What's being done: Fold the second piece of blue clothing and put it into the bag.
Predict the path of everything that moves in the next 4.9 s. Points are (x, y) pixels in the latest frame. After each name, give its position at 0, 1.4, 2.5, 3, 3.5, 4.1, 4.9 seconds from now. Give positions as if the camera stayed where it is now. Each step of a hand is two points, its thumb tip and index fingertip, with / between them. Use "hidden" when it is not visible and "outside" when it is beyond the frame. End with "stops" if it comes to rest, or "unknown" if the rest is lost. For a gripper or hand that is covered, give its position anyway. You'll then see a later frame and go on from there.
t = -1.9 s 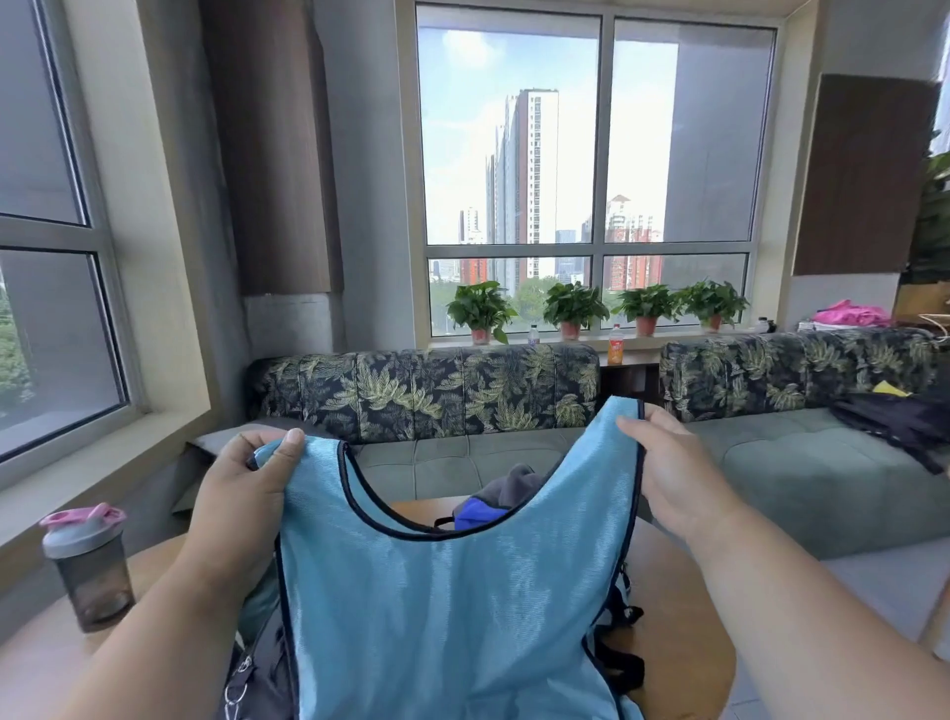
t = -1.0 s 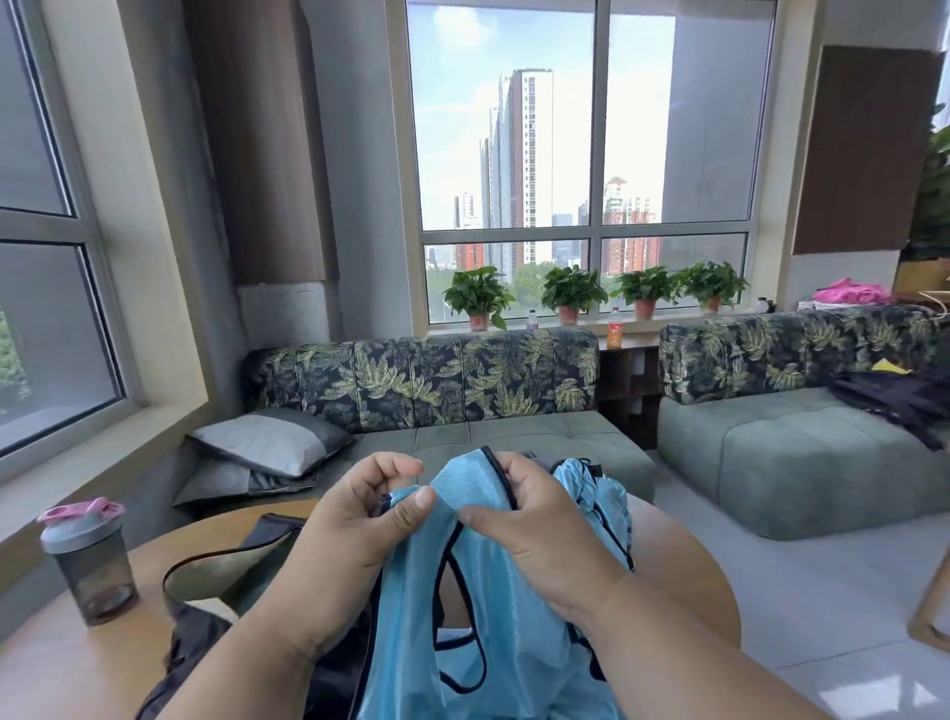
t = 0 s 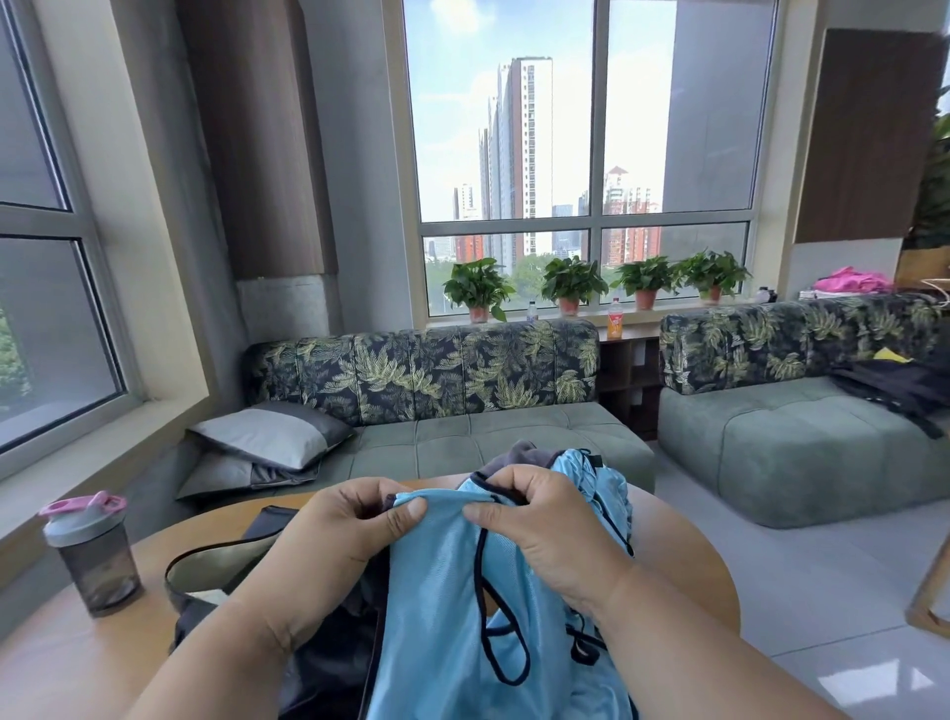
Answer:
light blue sports vest with black trim: (460, 631) (453, 552) (486, 612) (480, 652) (480, 648) (481, 641) (473, 647)
left hand: (430, 501)/(416, 520) (254, 373)/(263, 387) (450, 499)/(461, 490) (457, 532)/(494, 511) (444, 518)/(478, 503) (422, 508)/(453, 489) (419, 509)/(444, 489)
right hand: (462, 509)/(471, 503) (634, 362)/(629, 355) (480, 480)/(480, 490) (470, 514)/(453, 510) (502, 517)/(488, 510) (482, 551)/(462, 526) (469, 525)/(450, 518)

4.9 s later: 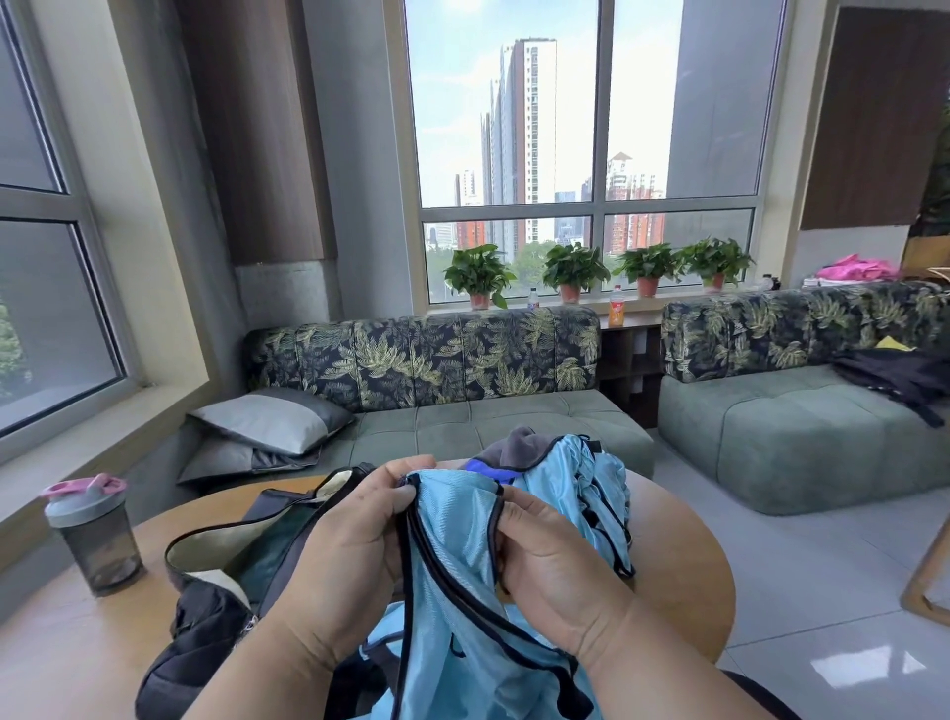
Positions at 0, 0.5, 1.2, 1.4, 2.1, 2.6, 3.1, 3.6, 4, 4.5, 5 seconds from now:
light blue sports vest with black trim: (468, 624) (477, 609) (407, 608) (395, 596) (394, 597) (377, 610) (381, 599) (401, 592) (453, 574) (444, 569) (430, 531)
left hand: (415, 488)/(440, 469) (423, 490)/(448, 482) (367, 419)/(379, 393) (353, 412)/(365, 388) (339, 403)/(348, 374) (330, 404)/(339, 374) (286, 405)/(293, 372) (294, 410)/(302, 380) (288, 429)/(292, 409) (278, 416)/(287, 395) (283, 338)/(295, 315)
right hand: (465, 504)/(446, 497) (479, 477)/(471, 483) (443, 579)/(451, 601) (436, 557)/(412, 585) (421, 536)/(396, 497) (409, 602)/(381, 600) (434, 578)/(470, 582) (469, 562)/(500, 561) (500, 484)/(522, 498) (517, 495)/(532, 510) (468, 430)/(526, 451)

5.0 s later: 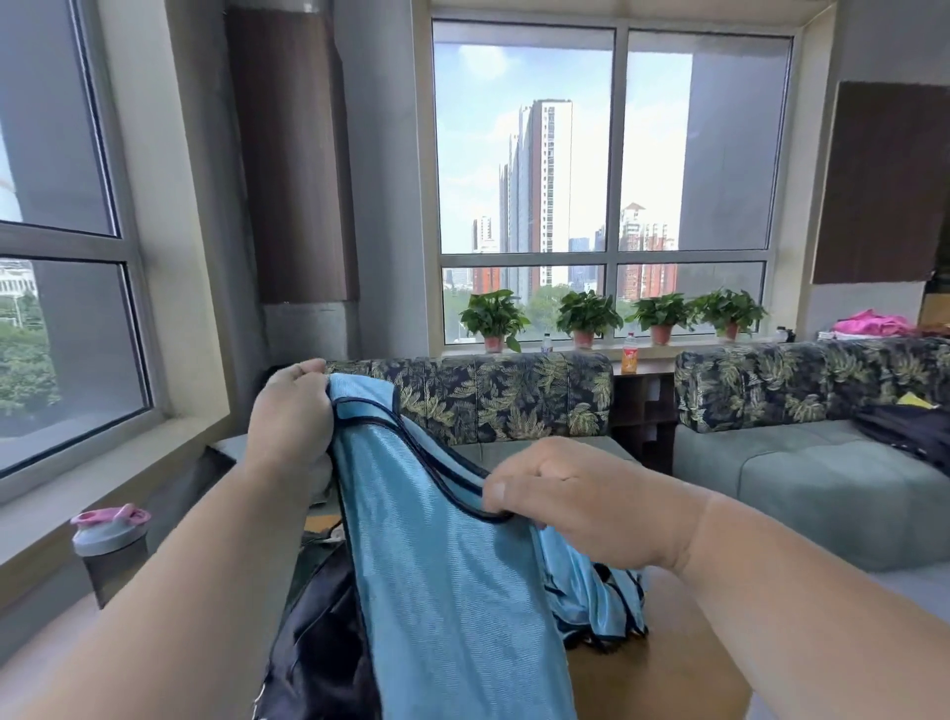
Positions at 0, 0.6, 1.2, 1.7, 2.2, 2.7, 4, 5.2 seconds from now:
light blue sports vest with black trim: (448, 579) (440, 590) (435, 616) (417, 619) (444, 643) (460, 656) (503, 668) (479, 659)
left hand: (319, 387)/(330, 365) (351, 390)/(366, 365) (311, 432)/(324, 412) (316, 439)/(327, 416) (385, 456)/(396, 432) (408, 480)/(421, 456) (448, 565)/(466, 560) (388, 505)/(410, 519)
right hand: (489, 484)/(543, 506) (549, 547)/(550, 572) (503, 556)/(528, 570) (487, 585)/(532, 616) (482, 582)/(504, 593) (456, 555)/(465, 525) (482, 493)/(474, 506) (520, 650)/(509, 625)

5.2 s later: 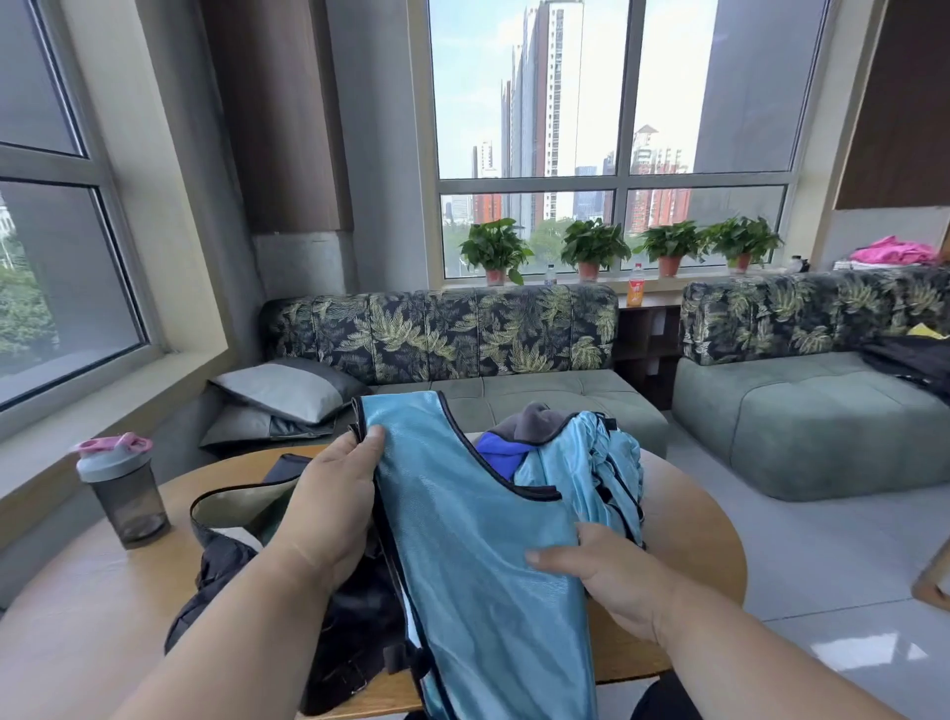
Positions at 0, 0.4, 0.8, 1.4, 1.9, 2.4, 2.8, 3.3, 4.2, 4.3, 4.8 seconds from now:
light blue sports vest with black trim: (482, 572) (507, 583) (504, 573) (501, 579) (509, 576) (514, 553) (512, 550) (469, 576) (517, 610) (523, 612) (527, 609)
left hand: (386, 426)/(409, 440) (388, 453)/(439, 477) (465, 530)/(487, 533) (426, 485)/(451, 481) (428, 461)/(434, 452) (468, 514)/(508, 524) (459, 473)/(498, 492) (439, 484)/(472, 500) (446, 529)/(481, 534) (458, 530)/(498, 537) (474, 556)/(527, 561)
right hand: (523, 563)/(512, 541) (518, 508)/(496, 507) (515, 451)/(494, 458) (533, 482)/(521, 468) (532, 484)/(502, 486) (520, 432)/(486, 444) (526, 435)/(490, 448) (538, 487)/(516, 491) (557, 539)/(510, 513) (554, 542)/(505, 514) (545, 520)/(498, 506)

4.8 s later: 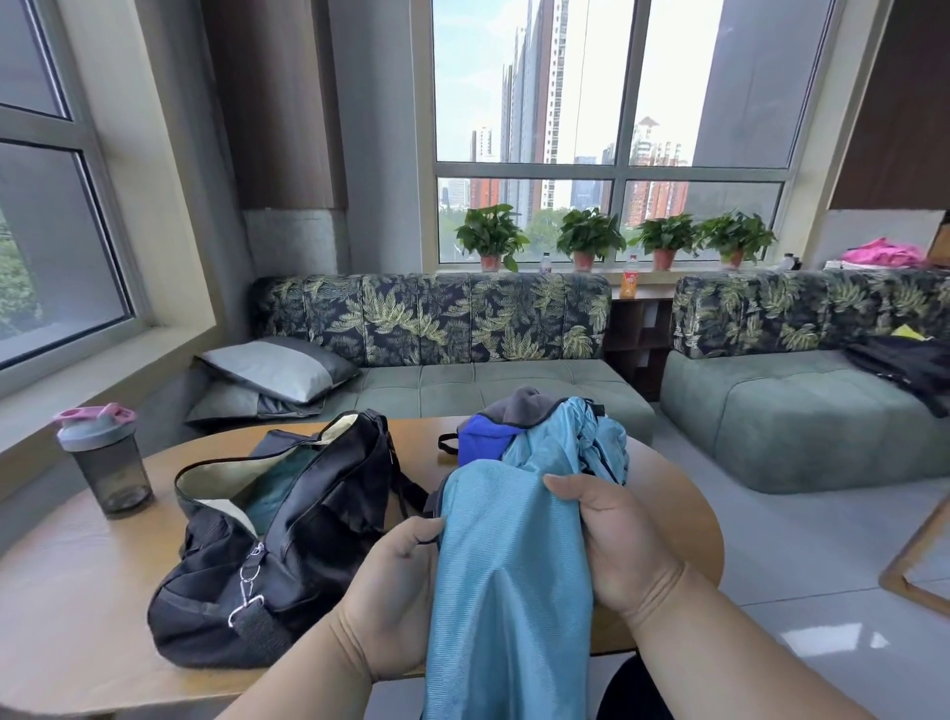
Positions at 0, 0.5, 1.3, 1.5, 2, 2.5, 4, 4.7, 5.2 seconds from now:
light blue sports vest with black trim: (509, 582) (507, 582) (495, 578) (511, 586) (509, 577) (469, 570) (367, 613) (415, 390) (432, 581)
black duffel bag: (276, 537) (276, 537) (276, 537) (276, 537) (276, 537) (276, 537) (229, 514) (270, 528) (270, 528)
left hand: (459, 531)/(511, 537) (450, 532)/(483, 519) (442, 477)/(435, 466) (452, 509)/(444, 481) (439, 492)/(447, 462) (397, 500)/(403, 498) (277, 545)/(291, 537) (352, 373)/(358, 368) (364, 650)/(376, 642)
right hand: (530, 494)/(485, 482) (540, 490)/(495, 477) (569, 478)/(550, 457) (565, 487)/(549, 455) (571, 456)/(561, 446) (504, 452)/(493, 446) (351, 518)/(345, 497) (476, 340)/(461, 328) (502, 626)/(488, 614)

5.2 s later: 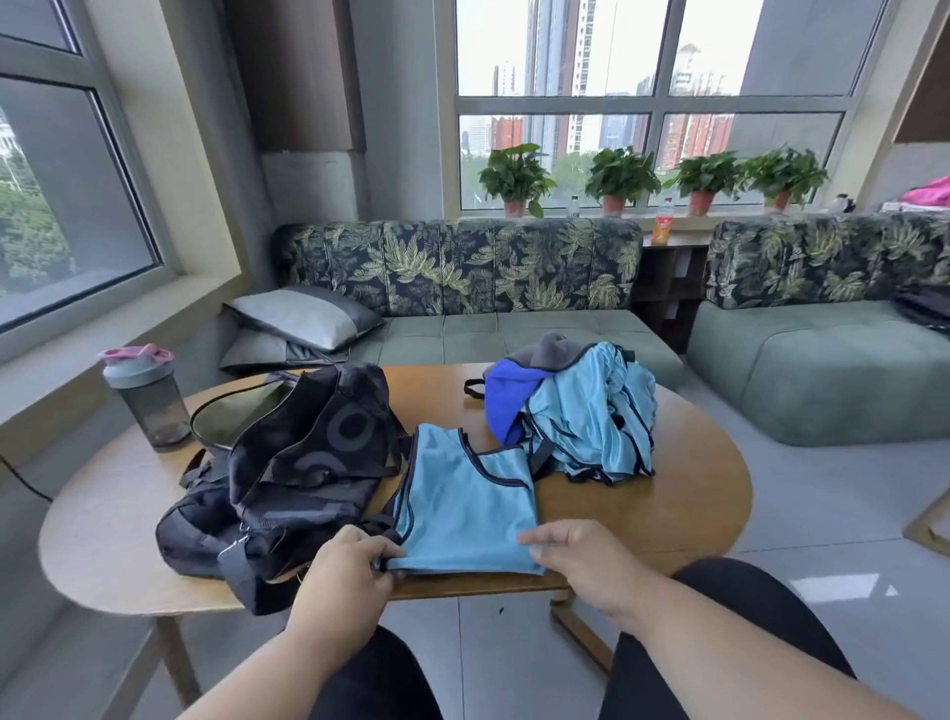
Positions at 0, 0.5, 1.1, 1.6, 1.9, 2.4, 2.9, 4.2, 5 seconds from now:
light blue sports vest with black trim: (463, 512) (473, 534) (494, 519) (498, 516) (485, 515) (486, 509) (508, 421) (476, 527) (466, 529)
left hand: (399, 572)/(411, 565) (410, 614)/(410, 594) (428, 488)/(428, 482) (458, 495)/(447, 469) (442, 508)/(434, 478) (425, 501)/(428, 479) (425, 494)/(410, 472) (426, 551)/(452, 550) (416, 502)/(411, 528)
right hand: (531, 555)/(517, 544) (555, 588)/(533, 576) (558, 462)/(550, 471) (542, 488)/(564, 512) (520, 518)/(560, 526) (530, 493)/(521, 493) (523, 389)/(539, 381) (499, 587)/(474, 549) (505, 505)/(504, 518)

